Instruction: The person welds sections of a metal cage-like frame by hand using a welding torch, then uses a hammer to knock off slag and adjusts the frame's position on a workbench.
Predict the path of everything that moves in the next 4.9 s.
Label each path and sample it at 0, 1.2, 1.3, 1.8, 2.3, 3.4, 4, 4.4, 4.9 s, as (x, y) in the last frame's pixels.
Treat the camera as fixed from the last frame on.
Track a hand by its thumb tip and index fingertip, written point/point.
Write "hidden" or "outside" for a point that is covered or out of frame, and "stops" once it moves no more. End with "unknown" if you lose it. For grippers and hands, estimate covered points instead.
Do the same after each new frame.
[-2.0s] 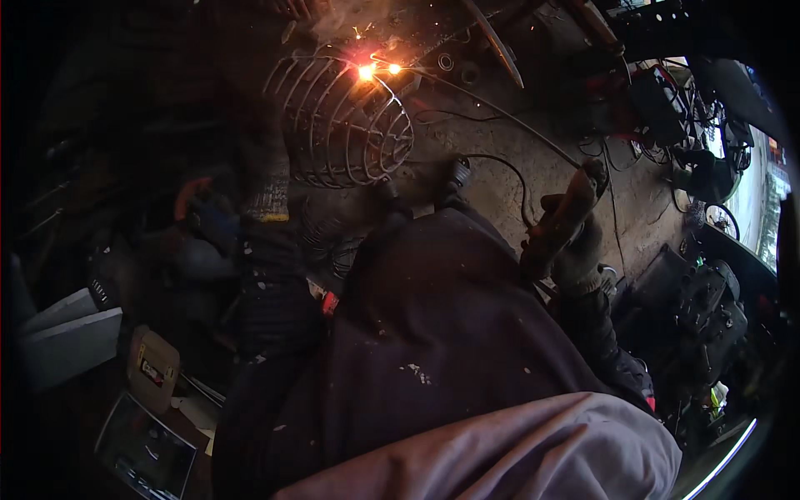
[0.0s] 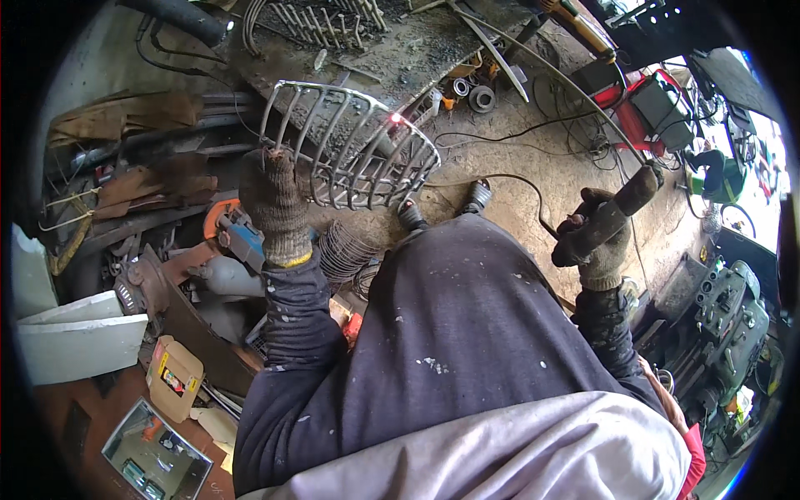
curved metal wire cage frame: (352, 145) (372, 151) stops
welding electrode holder with rod: (610, 215) (565, 219) (564, 217) (557, 213) (555, 212) (550, 211) (561, 208) (557, 211) (552, 209)
left hand: (292, 161)/(270, 151) (315, 131)/(306, 149) (314, 133)/(306, 143) (318, 133)/(306, 144) (318, 133)/(305, 143) (319, 135)/(315, 145) (323, 144)/(311, 139) (313, 147)/(300, 144) (320, 136)/(308, 155)
right hand: (574, 219)/(585, 192) (540, 233)/(552, 207) (540, 232)/(551, 205) (533, 229)/(544, 199) (533, 227)/(543, 198) (535, 229)/(542, 197) (538, 221)/(548, 193) (536, 226)/(547, 196) (531, 225)/(541, 194)

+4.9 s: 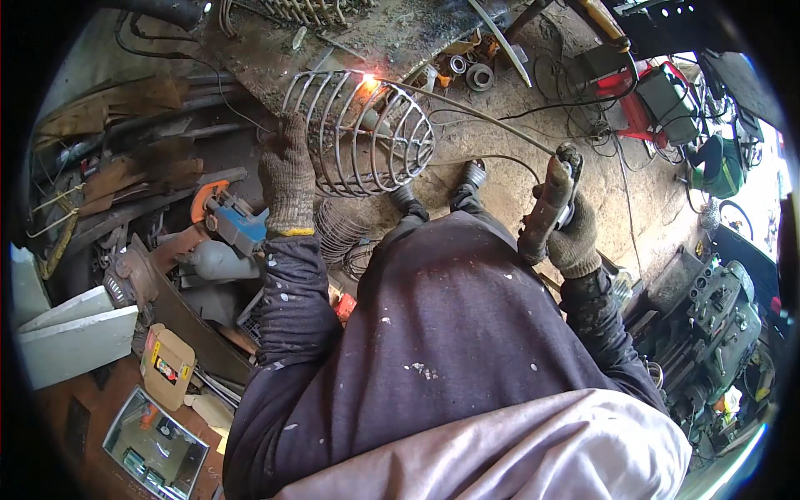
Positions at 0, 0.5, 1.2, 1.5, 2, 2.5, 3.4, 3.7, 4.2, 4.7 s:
welding electrode holder with rod: (550, 204) (549, 201) (563, 199) (572, 202) (576, 199) (567, 202) (550, 202) stops
left hand: (299, 120)/(289, 139) (296, 120)/(289, 133) (299, 122)/(287, 132) (296, 139)/(291, 143) (289, 145)/(278, 143) (300, 126)/(289, 141) (306, 129)/(297, 138) (306, 129)/(295, 139) (306, 134)/(297, 133) (300, 135)/(294, 126)
right hand: (526, 220)/(539, 187) (530, 220)/(542, 186) (535, 214)/(547, 187) (540, 212)/(553, 190) (542, 208)/(556, 186) (537, 212)/(550, 188) (525, 219)/(537, 192) (523, 220)/(535, 192) (529, 219)/(537, 187) (531, 220)/(538, 191)

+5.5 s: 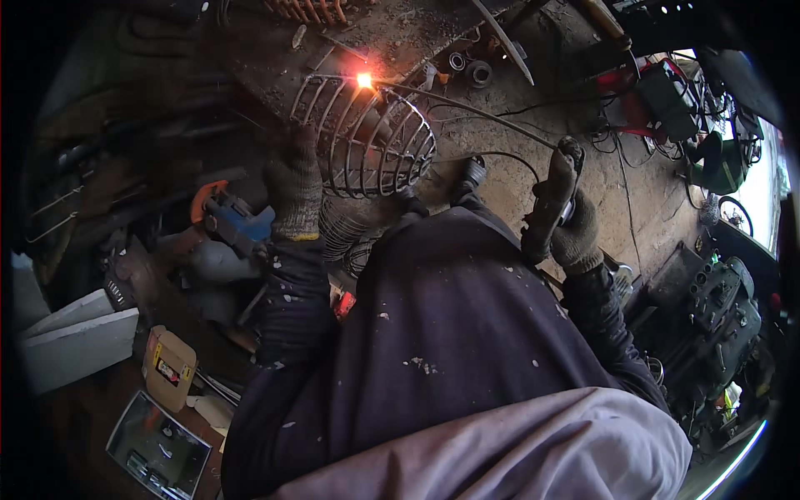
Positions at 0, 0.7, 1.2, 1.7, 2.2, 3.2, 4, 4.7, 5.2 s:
welding electrode holder with rod: (552, 199) (547, 197) (577, 192) (705, 203) hidden hidden hidden hidden hidden
T-shaped metal chipping hammer: (500, 34) (500, 34) (500, 34) (500, 34) (500, 34) (500, 34) (474, 4) (440, 124) (436, 125)
left hand: (308, 127)/(298, 130) (306, 131)/(297, 135) (304, 131)/(280, 127) (308, 124)/(300, 125) (291, 131)/(289, 144) (294, 136)/(292, 148) (316, 125)/(309, 138) (323, 127)/(315, 133) (320, 123)/(314, 141)
right hand: (529, 216)/(540, 187) (525, 205)/(532, 178) (540, 203)/(552, 176) (687, 200)/(685, 170) unknown

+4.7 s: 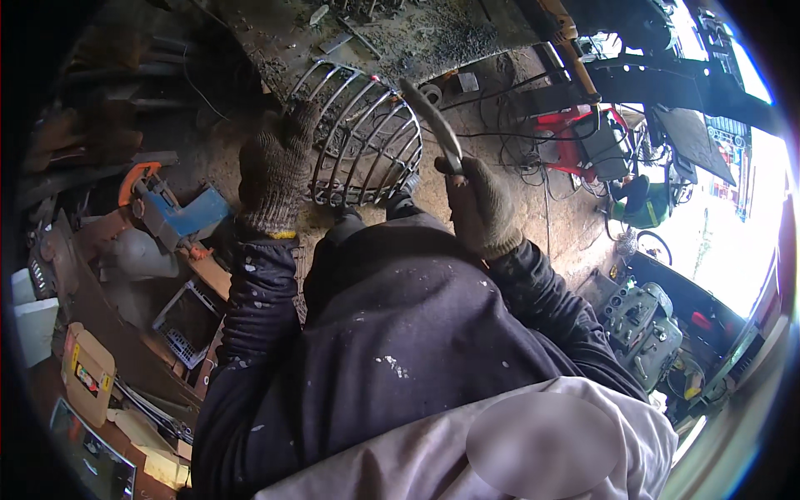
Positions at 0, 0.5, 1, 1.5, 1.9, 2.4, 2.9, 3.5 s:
curved metal wire cage frame: (356, 134) (359, 131) (358, 132) (355, 134) (358, 133) (358, 131) (358, 130) (330, 135)
T-shaped metal chipping hammer: (444, 137) (437, 138) (445, 131) (429, 134) (450, 135) (441, 117) (433, 124) (482, 121)
left hand: (310, 115)/(292, 120) (313, 109)/(291, 128) (313, 115)/(289, 130) (308, 114)/(286, 128) (307, 114)/(292, 132) (314, 117)/(296, 130) (321, 129)/(291, 118) (266, 149)/(260, 141)
right hand: (457, 173)/(446, 161) (449, 172)/(437, 164) (450, 170)/(441, 165) (444, 171)/(436, 170) (457, 168)/(443, 165) (450, 149)/(437, 150) (443, 153)/(437, 151) (476, 156)/(457, 152)

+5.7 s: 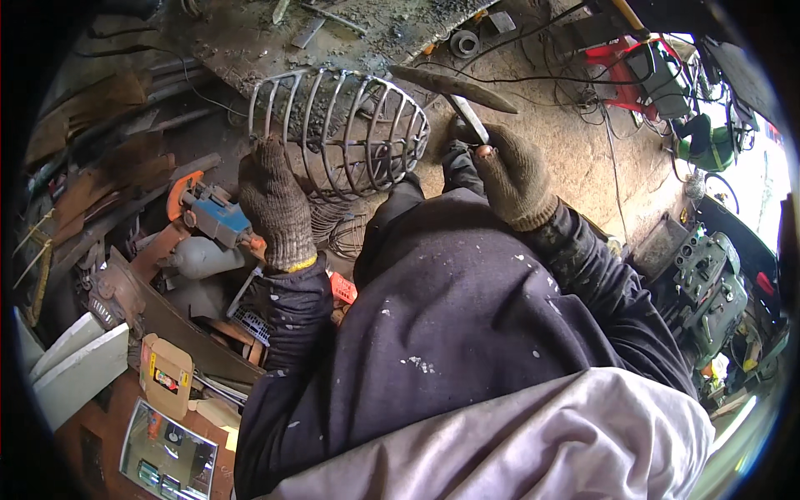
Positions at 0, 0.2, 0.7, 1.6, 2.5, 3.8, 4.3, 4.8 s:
curved metal wire cage frame: (340, 131) (341, 131) (343, 128) (340, 133) (338, 134) (313, 158) (322, 144) (317, 143)
T-shaped metal chipping hammer: (466, 112) (451, 131) (416, 136) (407, 128) (512, 83) (524, 81) (519, 80) (508, 75)
left hand: (268, 141)/(271, 153) (269, 139)/(271, 154) (273, 137)/(275, 153) (274, 137)/(276, 148) (264, 146)/(269, 145) (315, 202)/(270, 172) (316, 200)/(286, 166) (322, 200)/(288, 165)
right hand: (477, 147)/(467, 129) (467, 156)/(459, 130) (453, 162)/(452, 128) (446, 156)/(446, 125) (512, 130)/(493, 116) (517, 127)/(503, 115) (512, 126)/(499, 115) (508, 121)/(494, 110)

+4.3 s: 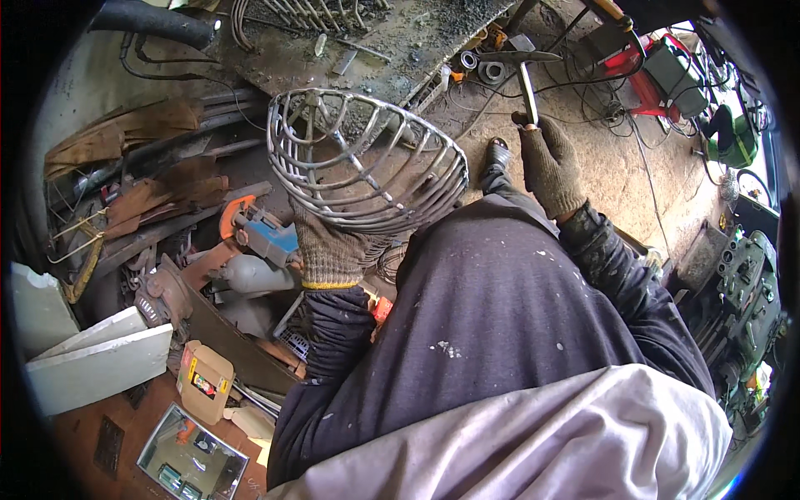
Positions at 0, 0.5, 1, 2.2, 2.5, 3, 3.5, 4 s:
curved metal wire cage frame: (365, 160) (361, 158) (355, 155) (341, 159) (340, 161) (368, 158) stops
T-shaped metal chipping hammer: (526, 87) (516, 84) (509, 81) (502, 84) (507, 86) (463, 120) (441, 129) (434, 137)
left hand: (361, 209)/(334, 178) (366, 209)/(336, 178) (360, 203)/(307, 169) (237, 221)/(244, 199) (248, 210)/(270, 191) (329, 164)/(310, 173) stops
right hand: (526, 129)/(515, 123) (521, 124)/(510, 118) (514, 123)/(504, 116) (508, 130)/(502, 126) (512, 133)/(506, 122) (485, 156)/(480, 137) (467, 158)/(461, 133) (466, 162)/(459, 138)

